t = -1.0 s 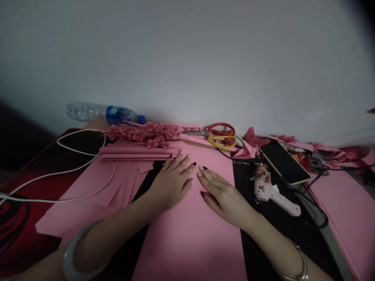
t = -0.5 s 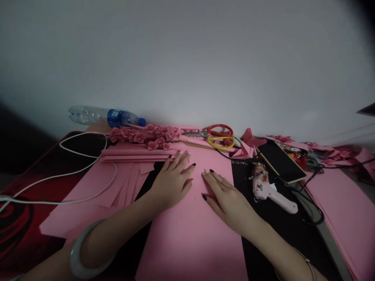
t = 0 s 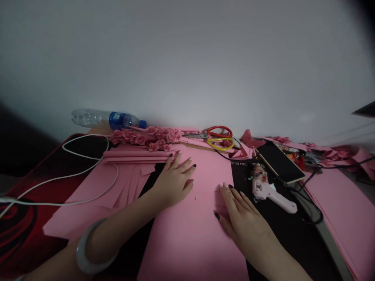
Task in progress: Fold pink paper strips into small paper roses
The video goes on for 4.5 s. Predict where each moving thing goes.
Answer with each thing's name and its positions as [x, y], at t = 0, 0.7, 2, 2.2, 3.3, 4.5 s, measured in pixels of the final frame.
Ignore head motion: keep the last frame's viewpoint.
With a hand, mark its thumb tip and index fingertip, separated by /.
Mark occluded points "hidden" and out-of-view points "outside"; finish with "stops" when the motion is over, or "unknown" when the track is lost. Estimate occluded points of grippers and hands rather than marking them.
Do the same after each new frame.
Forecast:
small pink paper square: [198, 171] [199, 172] [205, 173] [206, 169] [203, 176] [206, 171]
left hand: [193, 180]/[197, 167] [193, 181]/[199, 167] [191, 163]/[188, 165] [192, 164]/[192, 167] [205, 195]/[209, 187] [197, 171]/[204, 179]
right hand: [223, 211]/[220, 187] [208, 175]/[213, 176] [212, 186]/[203, 174] [213, 173]/[208, 185] [204, 182]/[206, 195] [220, 166]/[219, 186]

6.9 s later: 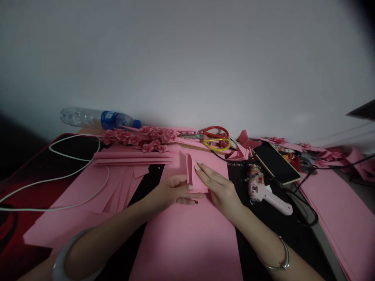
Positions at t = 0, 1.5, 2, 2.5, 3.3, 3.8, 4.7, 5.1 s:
small pink paper square: [196, 177] [198, 183] [200, 184] [202, 179] [205, 178] stops
left hand: [197, 184]/[201, 185] [192, 183]/[186, 191] [194, 185]/[200, 173] [192, 186]/[193, 175] [191, 182]/[187, 179] [192, 181]/[188, 181] [191, 181]/[188, 182] [189, 173]/[193, 181]
right hand: [212, 184]/[197, 169] [211, 174]/[202, 165] [199, 186]/[200, 192] [200, 180]/[202, 186] [203, 180]/[203, 185] [202, 180]/[207, 189] [202, 180]/[200, 180] [202, 180]/[201, 179]

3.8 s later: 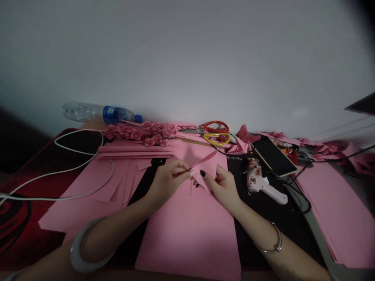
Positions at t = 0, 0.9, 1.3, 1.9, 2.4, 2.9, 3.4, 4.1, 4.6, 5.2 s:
small pink paper square: [205, 170] [205, 170] [205, 169] [205, 170] [205, 169] [205, 169] [205, 170] [201, 172] [196, 165] [194, 161]
left hand: [193, 173]/[190, 173] [192, 172]/[189, 173] [190, 166]/[194, 173] [194, 177]/[194, 177] [194, 176]/[195, 178] [193, 176]/[195, 179] [194, 177]/[195, 179] [192, 173]/[191, 177] [188, 167]/[184, 171] [184, 163]/[181, 167]
right hand: [203, 172]/[207, 180] [203, 172]/[201, 172] [203, 171]/[202, 171] [202, 172]/[201, 173] [202, 172]/[203, 175] [202, 172]/[203, 176] [201, 172]/[202, 176] [206, 168]/[210, 179] [204, 168]/[204, 183] [204, 170]/[209, 186]

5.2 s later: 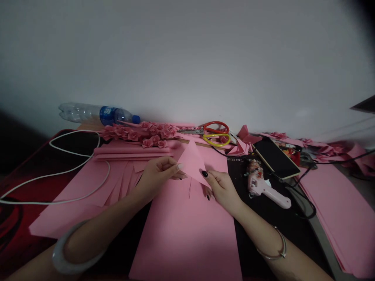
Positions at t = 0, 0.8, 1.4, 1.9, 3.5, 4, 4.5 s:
small pink paper square: [192, 163] [198, 180] [198, 189] [199, 193] [185, 177] [192, 176] [194, 184]
left hand: [183, 165]/[179, 169] [189, 179]/[184, 183] [189, 186]/[184, 191] [190, 190]/[185, 194] [190, 173]/[191, 165] [185, 172]/[187, 172] [181, 177]/[189, 174]
right hand: [203, 172]/[208, 190] [202, 174]/[210, 187] [200, 176]/[205, 181] [207, 167]/[211, 179] [193, 213]/[192, 166] [204, 172]/[206, 185] [208, 179]/[200, 173]

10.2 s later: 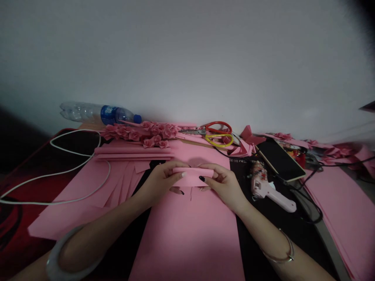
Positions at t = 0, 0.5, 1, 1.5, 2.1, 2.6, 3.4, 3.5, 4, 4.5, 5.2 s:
left hand: [187, 174]/[190, 168] [187, 173]/[189, 165] [182, 175]/[186, 167] [182, 177]/[183, 166] [182, 181]/[185, 186] [182, 181]/[183, 188] [182, 183]/[186, 182] [183, 182]/[192, 170] [182, 183]/[182, 170] [182, 177]/[178, 162] [184, 176]/[185, 171]
right hand: [202, 178]/[199, 166] [205, 177]/[202, 160] [204, 177]/[202, 162] [203, 178]/[202, 164] [198, 187]/[189, 184] [197, 185]/[188, 178] [202, 181]/[199, 170] [208, 178]/[206, 170] [208, 179]/[206, 165] [207, 176]/[205, 170] [214, 168]/[207, 161]

